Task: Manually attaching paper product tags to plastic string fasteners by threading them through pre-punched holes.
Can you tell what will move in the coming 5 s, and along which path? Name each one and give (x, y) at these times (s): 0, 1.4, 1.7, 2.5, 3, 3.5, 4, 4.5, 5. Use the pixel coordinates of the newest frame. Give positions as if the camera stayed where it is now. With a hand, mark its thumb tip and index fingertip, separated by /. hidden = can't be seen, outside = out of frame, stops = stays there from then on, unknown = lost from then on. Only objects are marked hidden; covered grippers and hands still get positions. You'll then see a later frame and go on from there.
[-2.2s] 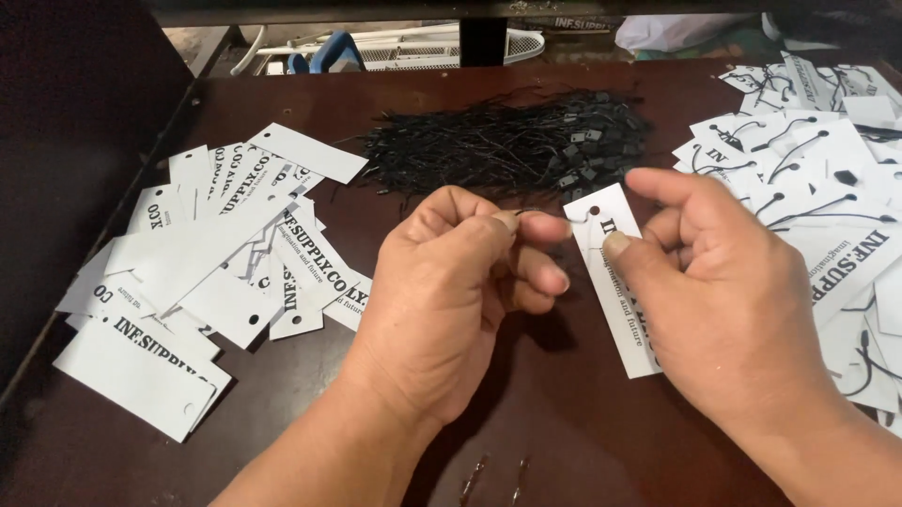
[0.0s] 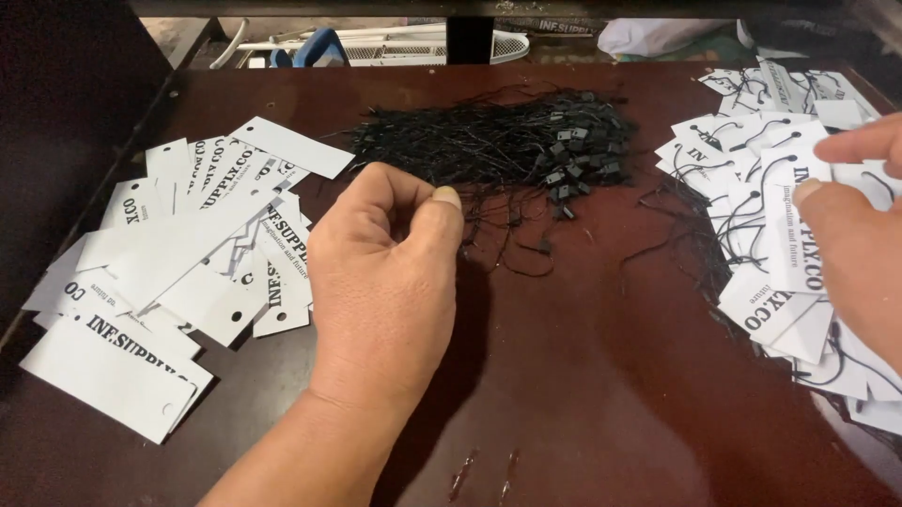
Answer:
black string fastener: hidden (562, 228) (561, 229) (587, 212) (589, 204) (601, 186) (585, 199) (617, 179) (637, 170)
left hand: (439, 205)/(433, 237) (520, 264)/(519, 275) (532, 281)/(514, 296) (527, 252)/(529, 203) (579, 212)/(583, 202) (551, 202)/(546, 209) (559, 206)/(544, 215) (540, 192)/(540, 196) (544, 182)/(534, 172)
right hand: (796, 185)/(805, 156) (577, 228)/(578, 231) (582, 220)/(591, 237) (615, 214)/(592, 201) (599, 217)/(601, 203) (648, 188)/(647, 179) (601, 232)/(592, 183) (674, 176)/(638, 192) (695, 179)/(670, 158)

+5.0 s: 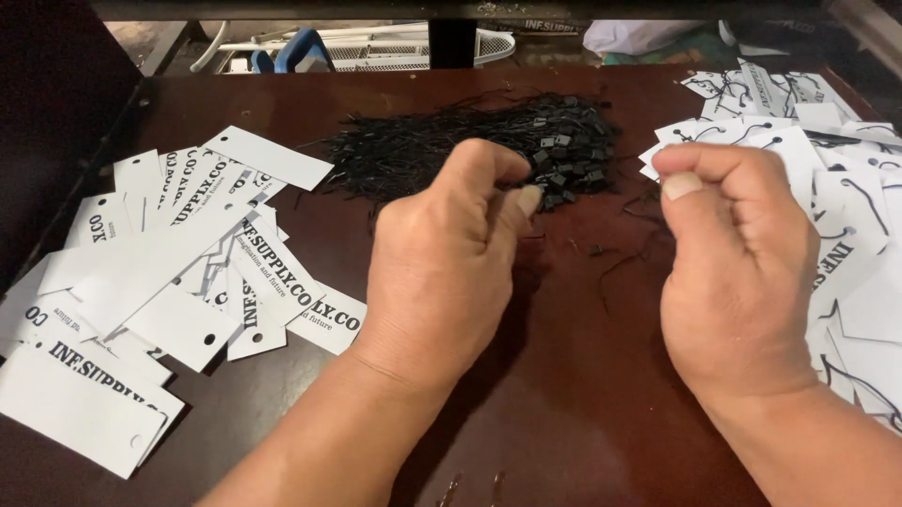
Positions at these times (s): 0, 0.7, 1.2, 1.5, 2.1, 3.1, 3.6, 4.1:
white printed paper tag: (166, 270) (166, 270) (166, 270) (217, 222) (252, 249) (554, 323) (564, 323) (575, 340)
black string fastener: (620, 183) (573, 255) (573, 244) (570, 251) (568, 252) (580, 232) (583, 233) (576, 241)
left hand: (526, 196)/(516, 186) (567, 226)/(577, 154) (411, 206)/(401, 209) (244, 225)/(181, 212) (333, 216)/(311, 222) (573, 247)/(605, 245) (583, 244)/(608, 246) (562, 255)/(579, 260)
right hand: (679, 192)/(654, 171) (566, 259)/(566, 266) (589, 227)/(584, 254) (589, 225)/(581, 254) (586, 231)/(582, 251) (601, 227)/(602, 234) (594, 235)/(592, 240) (572, 244)/(574, 242)

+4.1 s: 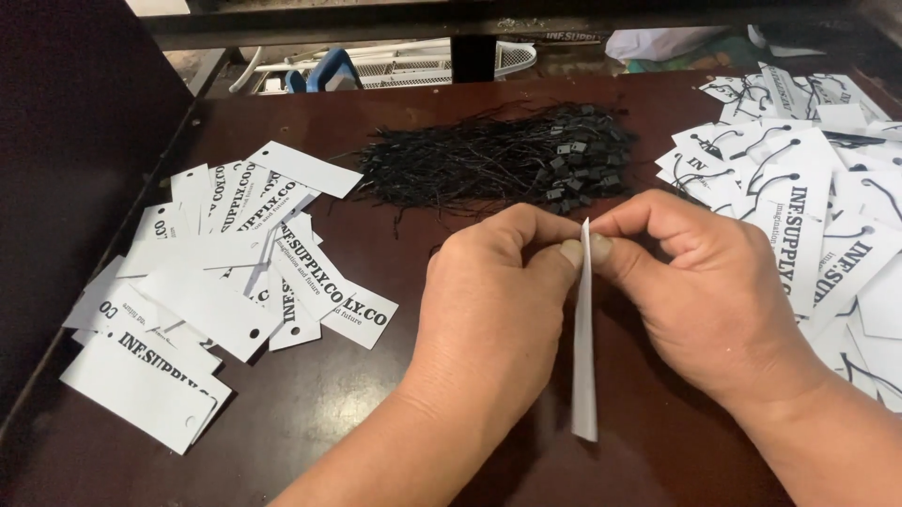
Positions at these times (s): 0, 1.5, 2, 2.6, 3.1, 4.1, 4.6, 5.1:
white printed paper tag: (585, 331) (607, 278) (619, 216) (647, 190) (839, 187) (824, 207) stops
black string fastener: (586, 239) (547, 209) (613, 173) (644, 174) (817, 158) (807, 190) stops
left hand: (572, 252)/(589, 257) (475, 202)/(461, 219) (578, 302)/(544, 327) (602, 347)/(593, 353) (489, 248)/(498, 253) (468, 234)/(476, 238) (470, 240)/(482, 242) (481, 243)/(490, 245)
right hand: (583, 243)/(586, 242) (614, 240)/(608, 224) (631, 228)/(635, 186) (676, 197)/(670, 174) (853, 181)/(854, 153) (588, 240)/(573, 218) (578, 236)/(574, 213) (583, 222)/(588, 233)

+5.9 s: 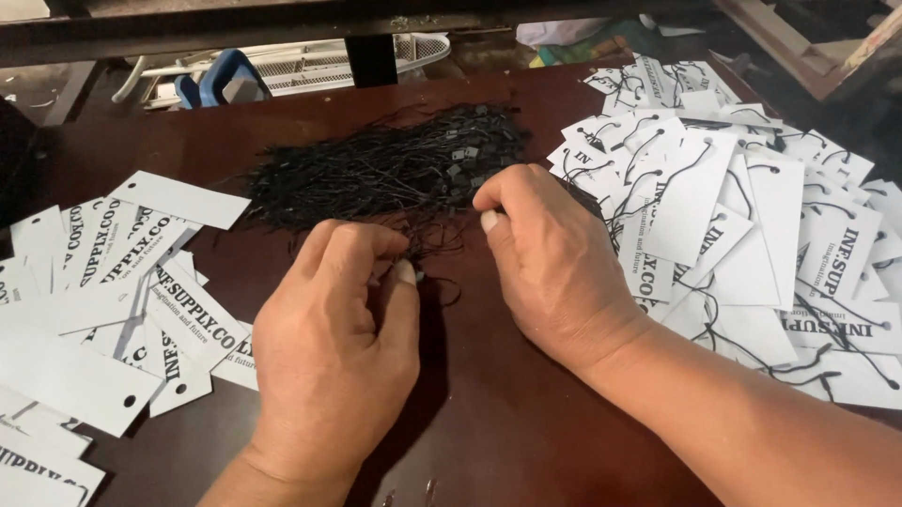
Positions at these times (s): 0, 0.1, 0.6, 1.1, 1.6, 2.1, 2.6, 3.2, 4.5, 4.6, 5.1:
white printed paper tag: (56, 310) (56, 310) (56, 310) (56, 310) (56, 310) (56, 310) (56, 310) (56, 310) (224, 302) (291, 298) (431, 315)
white printed paper tag: (68, 372) (68, 372) (68, 372) (68, 372) (68, 372) (68, 372) (68, 372) (68, 372) (198, 503) outside outside
black string fastener: (476, 211) (475, 219) (491, 199) (501, 187) (618, 181) (610, 196) (438, 260) (447, 315) (443, 300) (445, 296) (474, 266)
left hand: (398, 275)/(401, 258) (412, 274)/(418, 239) (464, 214)/(467, 219) (446, 211)/(455, 210) (426, 203)/(437, 209) (327, 194)/(341, 198) (427, 282)/(440, 249) (428, 289)/(433, 246) (228, 271)/(243, 266) (289, 268)/(309, 249) (418, 314)/(460, 290)
right hand: (496, 221)/(489, 214) (491, 218)/(488, 216) (515, 213)/(513, 197) (554, 189)/(537, 172) (658, 182)/(657, 163) (636, 194)/(634, 179) (465, 284)/(438, 255) (446, 324)/(455, 333) (458, 310)/(464, 326) (459, 306)/(464, 321) (489, 273)/(484, 286)

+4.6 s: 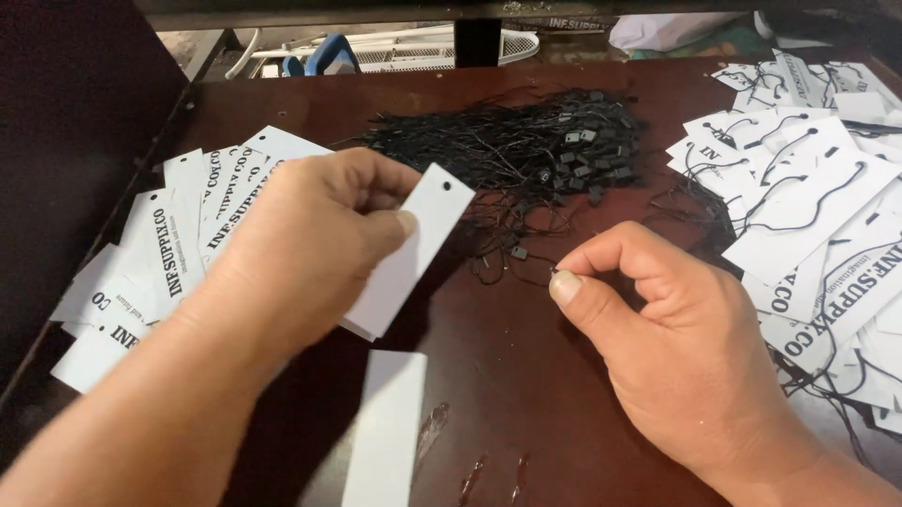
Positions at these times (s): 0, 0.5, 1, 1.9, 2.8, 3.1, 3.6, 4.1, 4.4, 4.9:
white printed paper tag: (406, 251) (553, 283) (551, 282) (566, 314) (563, 344) (561, 341) (540, 325) (536, 318) (537, 310) (561, 277)
black string fastener: (554, 272) (590, 244) (594, 238) (600, 236) (594, 245) stops
left hand: (407, 222)/(425, 207) (537, 281)/(580, 264) (543, 285)/(602, 251) (585, 231)/(614, 249) (571, 253)/(594, 263) (580, 258)/(586, 258) (579, 261)/(588, 254) (551, 256)/(586, 259) (561, 245)/(590, 239) (569, 259)/(597, 257)
right hand: (568, 284)/(570, 300) (607, 253)/(599, 266) (606, 252)/(599, 272) (594, 245)/(600, 269) (589, 259)/(591, 286) (587, 261)/(591, 286) (587, 260)/(593, 284) (597, 254)/(605, 271) (596, 255)/(597, 272) (595, 251)/(597, 278)

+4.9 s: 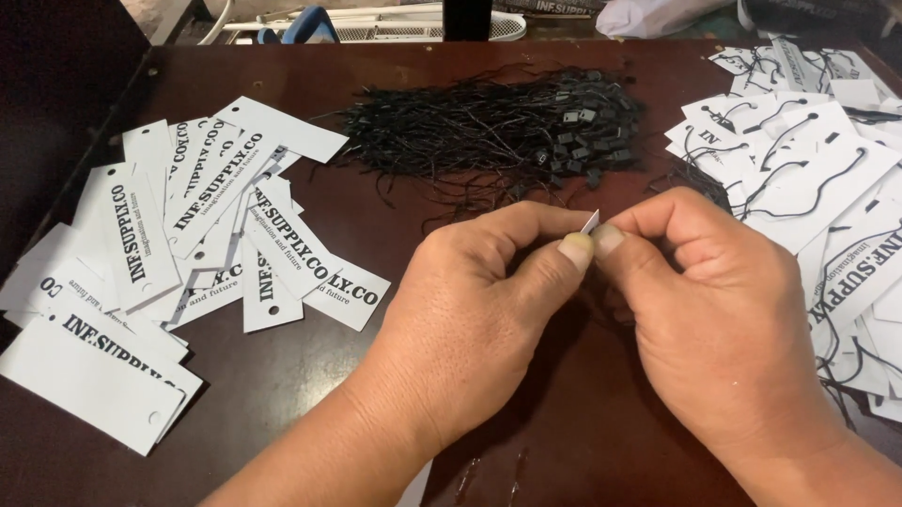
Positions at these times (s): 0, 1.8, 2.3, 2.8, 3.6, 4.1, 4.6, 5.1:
white printed paper tag: (571, 261) (827, 225) (889, 230) (891, 249) (900, 192) outside stops
white printed paper tag: (416, 486) (416, 486) (416, 486) (416, 486) (416, 486) (368, 427) (406, 363) (374, 333)
black string fastener: (598, 228) (804, 157) (801, 184) (809, 206) (815, 194) (820, 184) stops
left hand: (579, 241)/(606, 240) (546, 284)/(533, 288) (576, 318)/(561, 336) (604, 302)/(579, 329) (432, 153)/(437, 195) (376, 371)/(322, 352) (416, 369)/(347, 355) (405, 344)/(351, 352)
right hand: (600, 233)/(602, 263) (846, 153)/(855, 115) (869, 157)/outside (888, 183)/outside (842, 164)/(849, 118) (684, 233)/(657, 206) (543, 291)/(525, 265) (558, 249)/(542, 217)

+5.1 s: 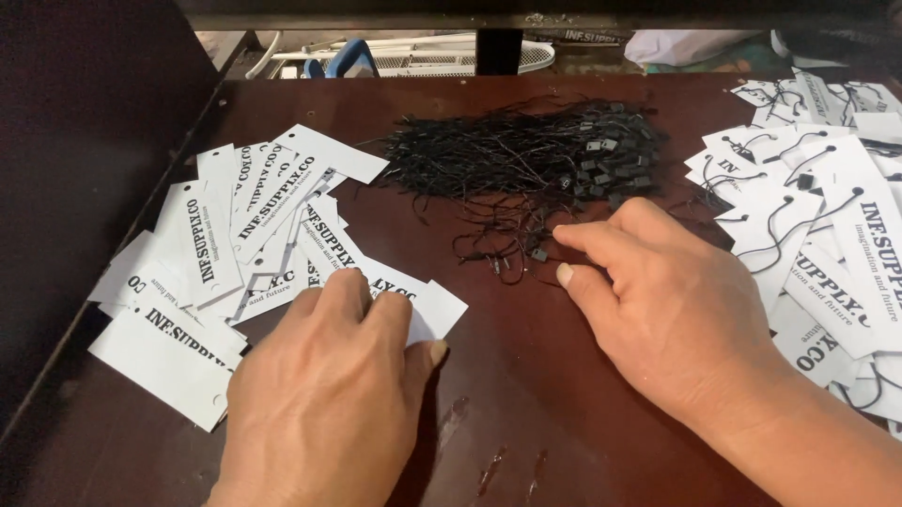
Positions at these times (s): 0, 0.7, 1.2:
white printed paper tag: (409, 335) (360, 345) (326, 352)
left hand: (434, 349)/(385, 353) (492, 209)/(495, 214) (462, 194)/(477, 190)
right hand: (578, 267)/(563, 238) (581, 259)/(564, 236) (631, 242)/(611, 231)

